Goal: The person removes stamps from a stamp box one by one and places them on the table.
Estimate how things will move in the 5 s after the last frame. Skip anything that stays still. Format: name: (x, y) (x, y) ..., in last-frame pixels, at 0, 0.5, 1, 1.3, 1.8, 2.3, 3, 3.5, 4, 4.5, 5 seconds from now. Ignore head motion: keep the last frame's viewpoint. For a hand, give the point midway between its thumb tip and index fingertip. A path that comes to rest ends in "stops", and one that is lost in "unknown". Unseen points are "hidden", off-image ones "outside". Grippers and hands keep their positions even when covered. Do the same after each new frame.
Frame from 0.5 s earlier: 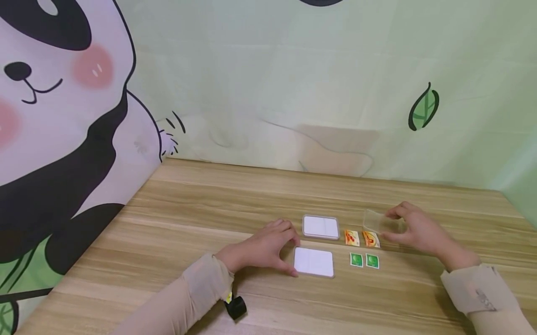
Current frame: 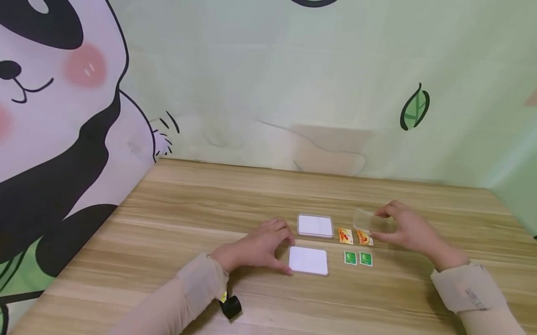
clear plastic box lid: (373, 222) (369, 225) (360, 229) (355, 232) (350, 236) (345, 241) (339, 245) (335, 247) (330, 250) (325, 252) (319, 254)
right hand: (362, 221) (358, 223) (350, 227) (347, 231) (342, 234) (336, 237) (332, 240) (327, 242) (323, 244) (317, 246) (312, 248)

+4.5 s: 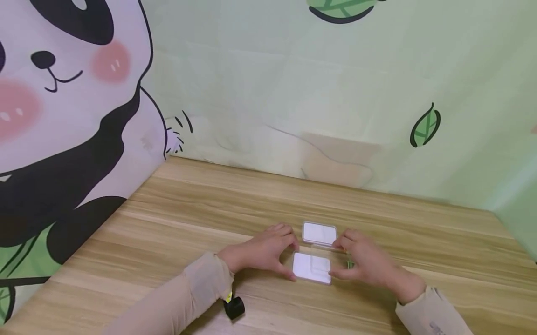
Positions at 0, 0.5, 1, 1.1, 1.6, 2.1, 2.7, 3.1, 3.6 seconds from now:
clear plastic box lid: (331, 260) (325, 262) (318, 264) (317, 264) (313, 265) stops
right hand: (323, 253) (318, 255) (312, 257) stops

